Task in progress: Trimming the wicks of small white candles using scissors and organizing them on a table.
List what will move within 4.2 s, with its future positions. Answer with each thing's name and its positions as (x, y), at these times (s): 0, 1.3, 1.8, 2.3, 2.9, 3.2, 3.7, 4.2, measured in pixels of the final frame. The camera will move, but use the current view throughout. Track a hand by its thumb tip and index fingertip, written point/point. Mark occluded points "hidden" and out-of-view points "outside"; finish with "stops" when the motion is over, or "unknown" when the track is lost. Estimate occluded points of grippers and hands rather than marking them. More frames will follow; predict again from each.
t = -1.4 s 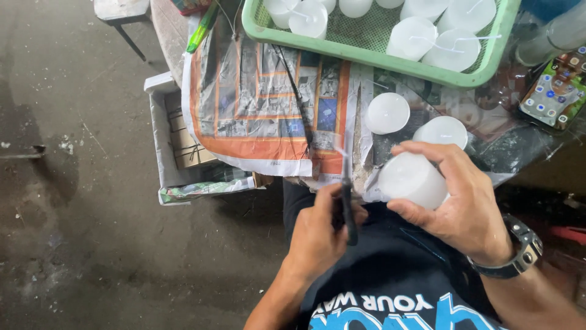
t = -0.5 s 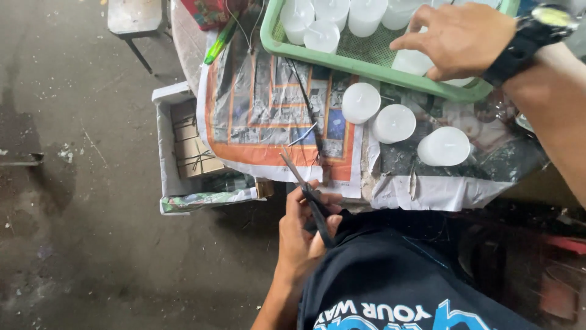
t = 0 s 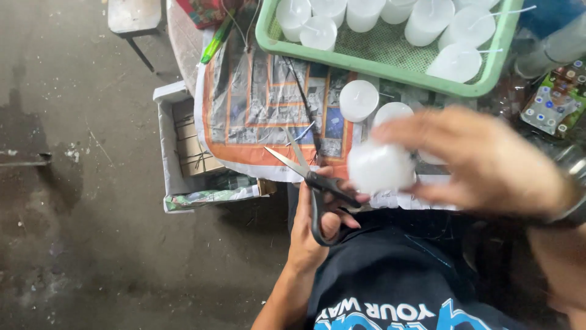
black-handled scissors: (314, 181) (320, 198) (365, 198) (382, 199) (349, 190) (332, 192) (283, 204) (293, 204)
small white candle: (380, 168) (362, 177) (425, 168) (424, 180) (430, 170) (351, 94) (322, 87) (322, 87)
left hand: (333, 215)/(330, 173) (368, 207)/(327, 176) (384, 227)/(363, 183) (396, 230)/(379, 187) (374, 213)/(362, 186) (363, 214)/(346, 183) (316, 219)/(299, 194) (327, 223)/(310, 196)
right hand: (403, 192)/(381, 138) (392, 219)/(352, 185) (398, 192)/(425, 138) (397, 204)/(428, 154) (408, 193)/(446, 142) (339, 123)/(364, 81) (337, 40)/(336, 25) unknown

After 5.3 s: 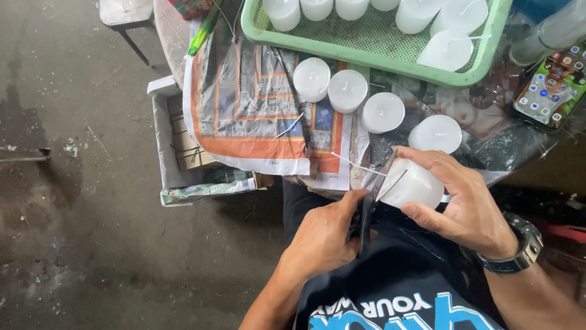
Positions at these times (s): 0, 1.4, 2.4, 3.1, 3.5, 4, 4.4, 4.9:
black-handled scissors: (369, 202) (368, 210) (317, 207) (228, 207) (245, 212) (335, 196) (373, 194) (378, 195)
small white candle: (412, 184) (388, 209) (345, 199) (322, 121) stops
small white candle: hidden hidden hidden hidden outside (399, 142) (414, 175) (416, 173)
left hand: (372, 235)/(365, 195) (387, 230)/(367, 185) (339, 222)/(318, 178) (268, 217)/(237, 191) (283, 228)/(255, 196) (360, 232)/(341, 183) (392, 233)/(374, 184) (387, 226)/(374, 193)
right hand: (403, 205)/(401, 153) (376, 168)/(356, 170) (343, 225)/(335, 168) (291, 5)/outside outside (390, 163)/(397, 95) (392, 198)/(404, 139) (392, 194)/(407, 141)

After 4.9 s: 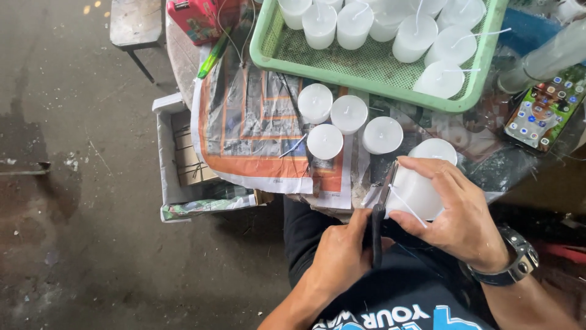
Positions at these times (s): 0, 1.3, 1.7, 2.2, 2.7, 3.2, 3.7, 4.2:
black-handled scissors: (378, 213) (280, 202) (207, 215) (209, 219) (274, 179) (327, 199) (335, 206) (346, 204)
small white candle: (414, 192) (324, 218) (275, 114) (281, 106) stops
small white candle: (320, 26) (320, 26) (320, 26) (315, 31) (325, 168) (366, 210) (375, 219) (380, 212)
left hand: (387, 243)/(374, 211) (304, 235)/(300, 192) (236, 232)/(229, 198) (238, 238)/(231, 204) (303, 210)/(301, 168) (366, 237)/(349, 193) (366, 243)/(354, 198) (378, 242)/(367, 199)
right hand: (392, 213)/(405, 163) (329, 246)/(324, 187) (274, 136)/(254, 99) (317, 19)/(323, 19) (347, 150)/(345, 146) (387, 232)/(352, 172) (406, 212)/(358, 185) (395, 238)/(378, 175)

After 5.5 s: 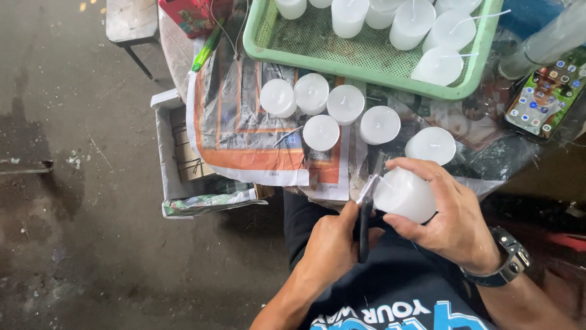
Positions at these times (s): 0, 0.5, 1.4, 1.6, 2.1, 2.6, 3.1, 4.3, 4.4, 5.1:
black-handled scissors: (366, 204) (309, 198) (327, 184) (348, 188) (322, 187) (361, 201) (375, 202) (333, 199) (326, 200) (267, 215)
small white candle: (405, 194) (350, 154) (350, 148) stops
small white candle: (438, 67) (438, 67) (392, 171) (388, 219) (365, 198) (434, 186) (419, 193) (449, 124) (435, 135) (310, 11)
left hand: (379, 234)/(364, 214) (340, 214)/(324, 187) (370, 230)/(343, 162) (386, 243)/(371, 173) (367, 226)/(342, 171) (388, 235)/(362, 180) (392, 231)/(374, 196) (371, 228)/(351, 180) (363, 226)/(344, 181) (303, 229)/(287, 194)
right hand: (386, 217)/(398, 162) (343, 174)/(357, 147) (430, 160)/(419, 157) (395, 202)/(382, 199) (383, 223)/(384, 183) (420, 215)/(440, 157) (401, 216)/(420, 161) (428, 150)/(467, 93) (416, 151)/(446, 94) (305, 34)/outside

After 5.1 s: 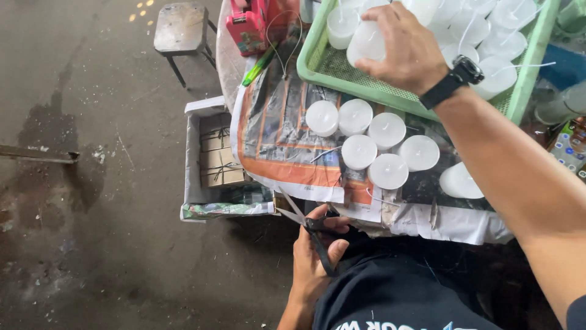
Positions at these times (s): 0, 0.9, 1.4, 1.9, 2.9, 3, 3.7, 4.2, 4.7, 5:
black-handled scissors: (309, 225) (314, 225) (369, 223) (399, 226) (359, 224) (354, 222) (337, 219) (359, 196) (383, 208) (397, 225)
small white candle: (368, 45) (337, 64) stops
small white candle: hidden (383, 6) (434, 172) (444, 214) (380, 68) (377, 70) stops
small white candle: (398, 49) (398, 49) (398, 49) (398, 49) hidden hidden (397, 51) (429, 209) (417, 209) (475, 200)
left hand: (346, 242)/(328, 208) (351, 243)/(332, 207) (401, 254)/(370, 207) (419, 260)/(399, 215) (388, 247)/(371, 213) (384, 246)/(367, 212) (367, 240)/(350, 209) (391, 243)/(380, 178) (427, 232)/(399, 189) (424, 260)/(404, 205)
right hand: (360, 64)/(367, 20) outside (438, 192)/(433, 136) (424, 235)/(434, 174) (369, 84)/(376, 45) (364, 85)/(370, 48) (422, 43)/(420, 43) (456, 200)/(439, 191) (424, 244)/(429, 187) (517, 204)/(471, 167)

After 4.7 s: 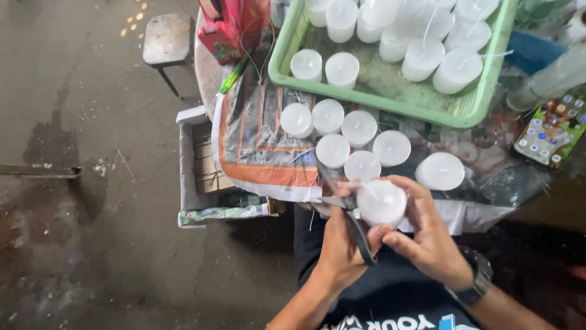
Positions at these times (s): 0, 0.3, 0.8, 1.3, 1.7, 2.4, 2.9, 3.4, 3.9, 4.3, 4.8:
black-handled scissors: (346, 204) (363, 220) (381, 221) (386, 217) (340, 205) (298, 209) (344, 218) (382, 203) (360, 197) (351, 206) (328, 207)
small white candle: (381, 204) (434, 191) (450, 186) (425, 206) (437, 133) (387, 80) (387, 80) (387, 80) (387, 80) (387, 80) hidden
small white candle: (379, 11) (379, 11) (379, 11) (379, 11) (379, 11) outside (425, 98) (424, 188) (429, 169) (383, 40) (300, 16)
left hand: (385, 226)/(363, 185) (389, 253)/(370, 200) (391, 268)/(381, 215) (388, 249)/(388, 203) (358, 230)/(348, 195) (320, 229)/(308, 196) (358, 248)/(350, 203) (391, 231)/(386, 189) (370, 229)/(373, 192) (368, 235)/(365, 193) (345, 235)/(337, 197)
right hand: (386, 238)/(393, 180) (469, 193)/(433, 159) (481, 194)/(463, 153) (430, 221)/(426, 175) (448, 141)/(465, 107) (361, 2)/outside (432, 110)/(434, 49) (398, 206)/(421, 158) (401, 195)/(440, 140) (369, 63)/(382, 9) (291, 36)/outside

